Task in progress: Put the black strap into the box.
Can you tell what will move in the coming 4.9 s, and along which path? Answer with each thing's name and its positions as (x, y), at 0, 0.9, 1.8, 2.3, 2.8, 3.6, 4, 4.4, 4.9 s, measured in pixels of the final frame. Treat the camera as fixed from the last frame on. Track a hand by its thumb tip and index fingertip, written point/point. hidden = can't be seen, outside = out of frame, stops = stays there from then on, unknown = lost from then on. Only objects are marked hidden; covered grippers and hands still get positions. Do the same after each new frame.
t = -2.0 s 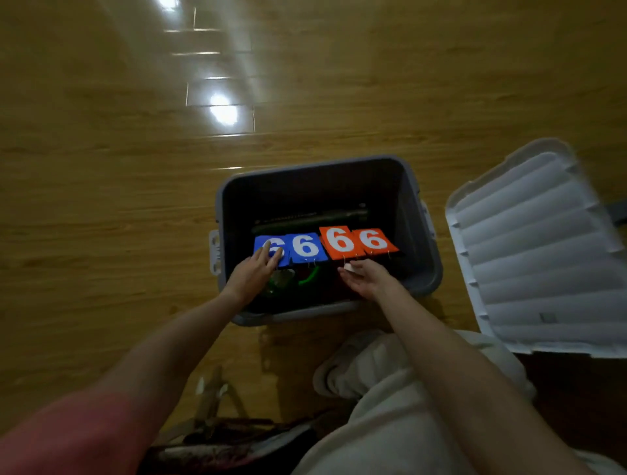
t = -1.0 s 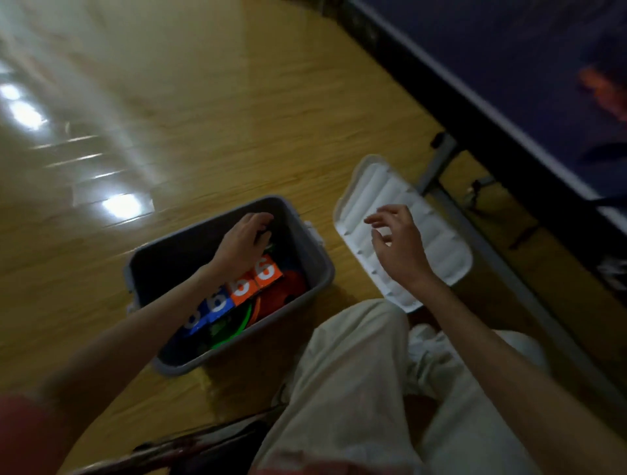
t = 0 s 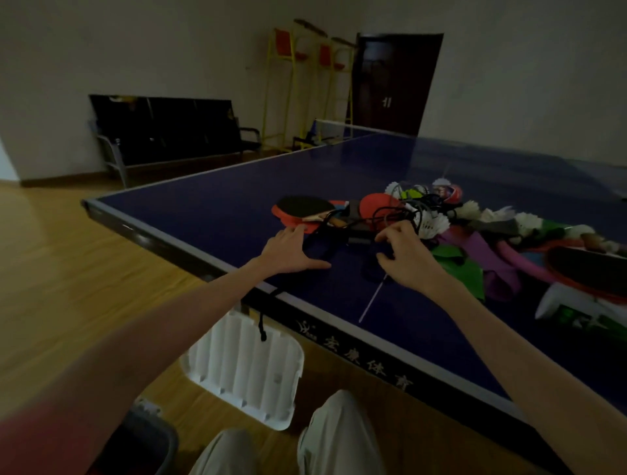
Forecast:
black cord with red whistle: (318, 245) (333, 212) (324, 180) (300, 203) (229, 231) (127, 262) outside outside hidden
dark gray strap: (355, 231) (355, 231) (355, 231) (355, 231) (307, 265) (242, 207) (125, 333) outside outside
left hand: (331, 264)/(305, 232) (317, 194)/(320, 205) (326, 214)/(309, 209) (305, 239)/(306, 231) (226, 227)/(212, 215) (127, 243)/(109, 240) outside outside (133, 315)/(139, 304)
right hand: (376, 254)/(376, 239) (348, 258)/(369, 201) (347, 141)/(337, 143) (325, 146)/(323, 157) (332, 268)/(323, 239) (242, 221)/(240, 200) (97, 358)/(103, 341) (59, 437)/(70, 410) (246, 239)/(236, 236)

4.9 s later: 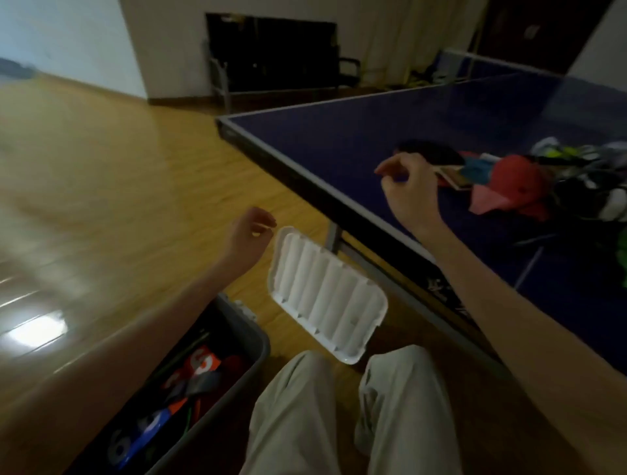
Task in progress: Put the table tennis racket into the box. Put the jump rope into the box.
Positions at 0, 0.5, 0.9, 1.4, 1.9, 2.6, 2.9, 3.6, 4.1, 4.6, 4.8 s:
red and black table tennis racket: (433, 155) (433, 155) (429, 154) (523, 78) (529, 123) (435, 120) (278, 141) (201, 338) (211, 360) stops
pair of flat red discs: (412, 167) (412, 167) (412, 167) (412, 167) (426, 157) (333, 126) (173, 190) (142, 415) (152, 414) (152, 414) hidden
left hand: (266, 235)/(273, 227) (401, 186)/(402, 172) (393, 184)/(397, 179) (428, 190)/(412, 172) (445, 175)/(444, 168) (311, 125)/(311, 116) (144, 220)/(145, 212) (104, 408)/(77, 427) (136, 329)/(125, 319) (319, 200)/(324, 182) (413, 188)/(420, 170)
right hand: (388, 180)/(378, 175) (465, 169)/(463, 173) (443, 179)/(452, 172) (502, 141)/(505, 144) (500, 158)/(519, 157) (423, 158)/(436, 161) (280, 192)/(296, 202) (203, 334)/(199, 341) (239, 284)/(236, 289) (502, 185)/(488, 185) (621, 214)/(600, 212)

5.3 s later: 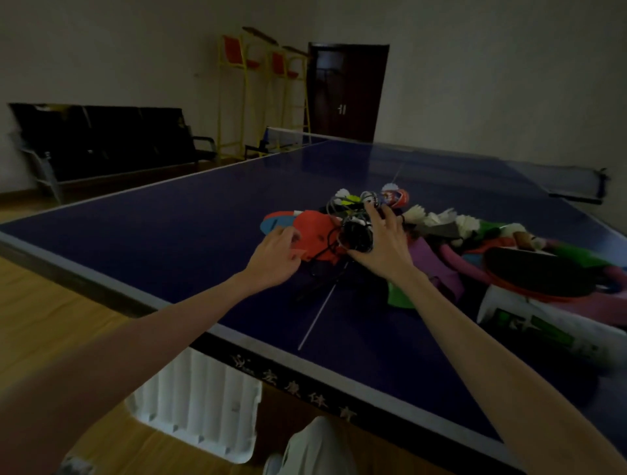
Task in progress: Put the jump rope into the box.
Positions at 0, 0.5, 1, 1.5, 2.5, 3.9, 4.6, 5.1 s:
black jump rope tangled with a pink band: (355, 232) (358, 231) (365, 192) (343, 179) (282, 166) (45, 173) outside outside
left hand: (301, 252)/(298, 237) (298, 239)/(301, 224) (364, 238)/(331, 162) (345, 204)/(344, 201) (283, 157)/(289, 159) outside outside outside
right hand: (347, 250)/(370, 203) (344, 233)/(349, 232) (370, 152)/(357, 150) (379, 140)/(363, 133) (348, 183)/(357, 165) (108, 162)/(99, 141) outside outside

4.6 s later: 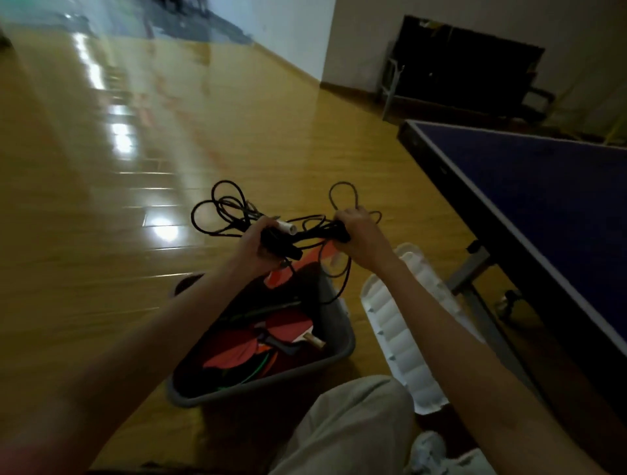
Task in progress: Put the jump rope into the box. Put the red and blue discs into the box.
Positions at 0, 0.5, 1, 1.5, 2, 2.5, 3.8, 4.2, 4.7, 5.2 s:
black jump rope tangled with a pink band: (289, 233) (264, 341) stops
flat red disc: hidden hidden hidden outside outside outside outside outside (494, 308) (305, 325)
flat blue disc: outside outside outside outside outside outside outside outside (512, 295) (316, 323)
flat red disc: outside outside outside outside outside outside outside outside (485, 273) (306, 318)
left hand: (278, 226)/(284, 230) (235, 285)/(232, 291) (372, 249)/(374, 246) (598, 284)/(613, 274) outside outside outside outside (444, 292)/(455, 283) (286, 298)/(299, 282)
right hand: (336, 238)/(336, 226) (323, 270)/(314, 269) (505, 245)/(499, 241) outside outside outside outside outside (504, 291)/(487, 269) (353, 313)/(351, 308)

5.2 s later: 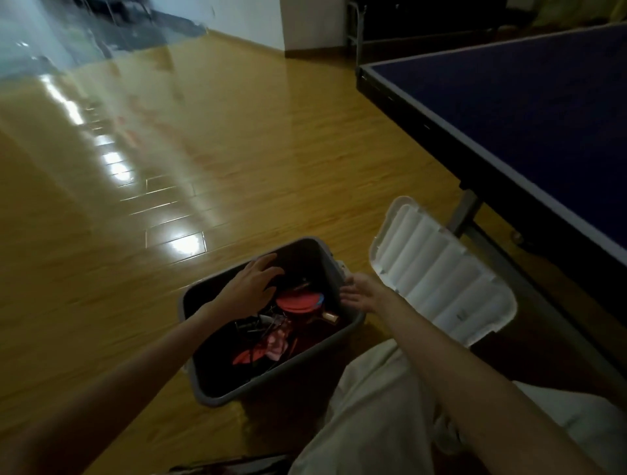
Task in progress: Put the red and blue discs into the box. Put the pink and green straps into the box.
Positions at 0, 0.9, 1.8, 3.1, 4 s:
left hand: (274, 285)/(284, 266) outside outside outside outside
right hand: (346, 283)/(345, 278) outside outside outside outside

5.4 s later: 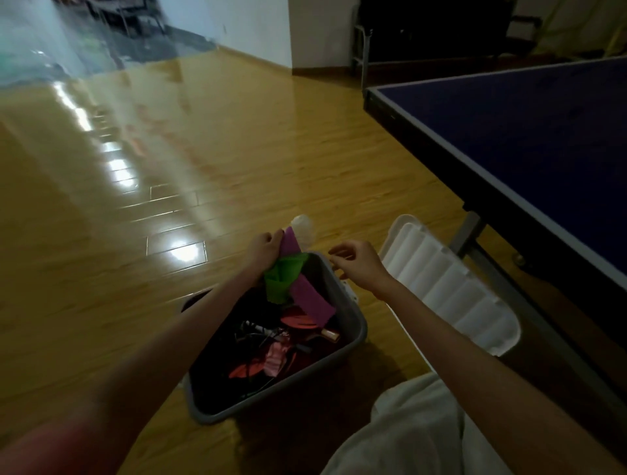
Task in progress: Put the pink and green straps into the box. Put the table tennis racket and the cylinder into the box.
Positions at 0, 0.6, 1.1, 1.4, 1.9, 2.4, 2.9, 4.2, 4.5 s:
bunch of green and pink straps: (294, 279) (298, 346) stops
red and black table tennis racket: hidden hidden hidden hidden hidden hidden hidden (272, 314) (266, 330)
white and green cylindrical tube: hidden hidden hidden hidden hidden hidden hidden (350, 313) (332, 320)
left hand: (282, 227)/(279, 251) (326, 262)/(323, 270) outside outside unknown
right hand: (330, 256)/(329, 254) (425, 252)/(417, 252) outside unknown

